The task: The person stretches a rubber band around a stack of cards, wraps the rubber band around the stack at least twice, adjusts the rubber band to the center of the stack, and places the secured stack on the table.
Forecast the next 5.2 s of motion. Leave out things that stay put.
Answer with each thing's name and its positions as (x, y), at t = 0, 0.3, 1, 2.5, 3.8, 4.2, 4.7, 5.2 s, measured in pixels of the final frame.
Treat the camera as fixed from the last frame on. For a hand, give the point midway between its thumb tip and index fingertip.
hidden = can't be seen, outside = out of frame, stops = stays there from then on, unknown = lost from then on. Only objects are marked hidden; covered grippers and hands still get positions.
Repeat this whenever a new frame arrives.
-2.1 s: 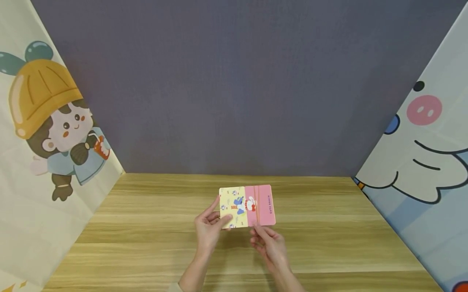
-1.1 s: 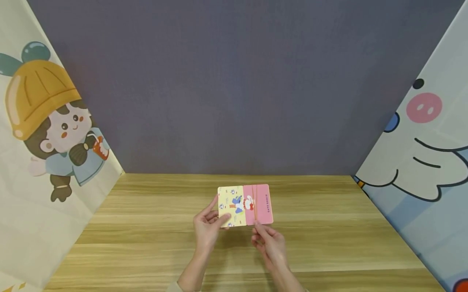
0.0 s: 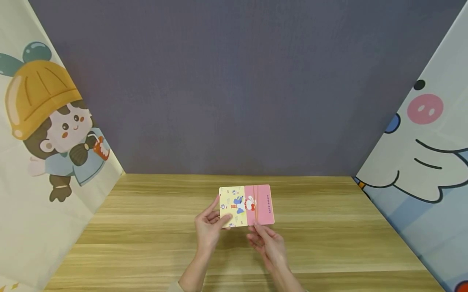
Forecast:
stack of pink and yellow cards: (246, 205) (247, 205) (248, 207) (250, 209) (252, 211) stops
orange rubber band: (255, 205) (257, 205) (258, 207) (259, 210) (261, 211) stops
left hand: (226, 207) (227, 207) (226, 209) (228, 212) (233, 211) stops
right hand: (256, 225) (257, 226) (256, 234) (264, 182) (259, 194) stops

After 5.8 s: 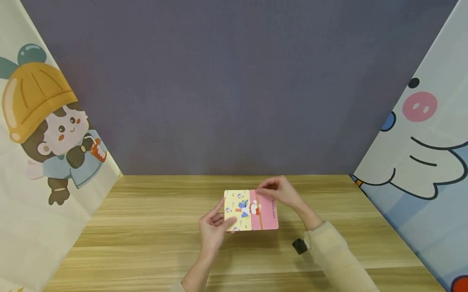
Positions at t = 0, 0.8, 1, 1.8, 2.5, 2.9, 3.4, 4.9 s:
stack of pink and yellow cards: (251, 209) (251, 210) (252, 209) (252, 210) (251, 209) (250, 210) (247, 208) (243, 196)
orange rubber band: (260, 209) (259, 210) (260, 209) (260, 210) (259, 209) (258, 210) (255, 208) (252, 196)
left hand: (232, 210) (232, 209) (232, 209) (233, 210) (232, 210) (231, 210) (228, 209) (225, 198)
right hand: (260, 193) (260, 191) (260, 192) (258, 193) (257, 191) (261, 188) (271, 194) (262, 224)

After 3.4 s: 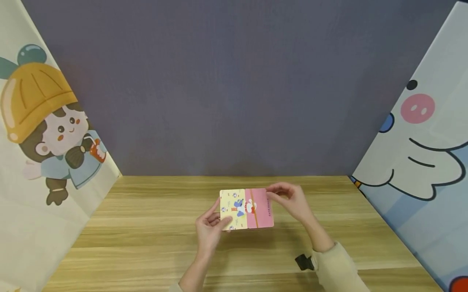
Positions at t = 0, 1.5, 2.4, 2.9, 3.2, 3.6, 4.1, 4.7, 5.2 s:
stack of pink and yellow cards: (246, 208) (242, 196) (244, 196) (248, 197) stops
orange rubber band: (254, 208) (251, 196) stops
left hand: (227, 209) (224, 198) (224, 198) (227, 198) stops
right hand: (270, 194) (261, 225) (255, 217) (252, 219) (256, 218) (253, 217) (248, 219) stops

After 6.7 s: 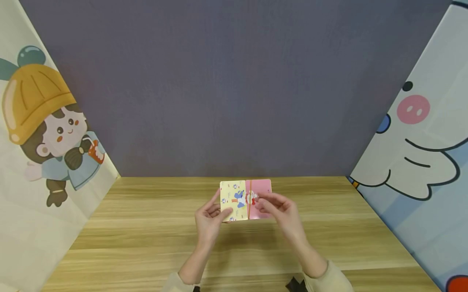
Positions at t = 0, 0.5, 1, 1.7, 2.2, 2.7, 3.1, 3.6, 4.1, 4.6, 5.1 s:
stack of pink and yellow cards: (246, 200) (248, 201) (248, 202) (250, 203) (252, 205) (252, 203) (253, 205) (252, 204) (254, 205) (252, 204) (249, 203)
right hand: (265, 202) (261, 183) (258, 182) (258, 187) (255, 188) (259, 186) (255, 189) (256, 188) (255, 190) (263, 183) (276, 183)

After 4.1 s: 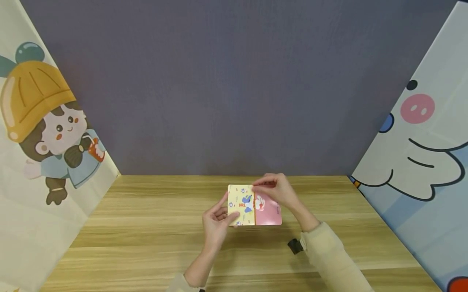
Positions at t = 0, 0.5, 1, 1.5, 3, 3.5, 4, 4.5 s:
stack of pink and yellow cards: (254, 205) (252, 204) (250, 203) (247, 203) (243, 205) (242, 207) (241, 210) (241, 212)
orange rubber band: (254, 205) (252, 204) (251, 203) (248, 203) (243, 205) (242, 207) (241, 210) (241, 212)
left hand: (235, 205) (233, 205) (231, 204) (228, 204) (227, 204) (227, 207) (227, 210) (226, 212)
right hand: (256, 190) (264, 182) (277, 183) (276, 198) (265, 206) (262, 208) (260, 211) (260, 214)

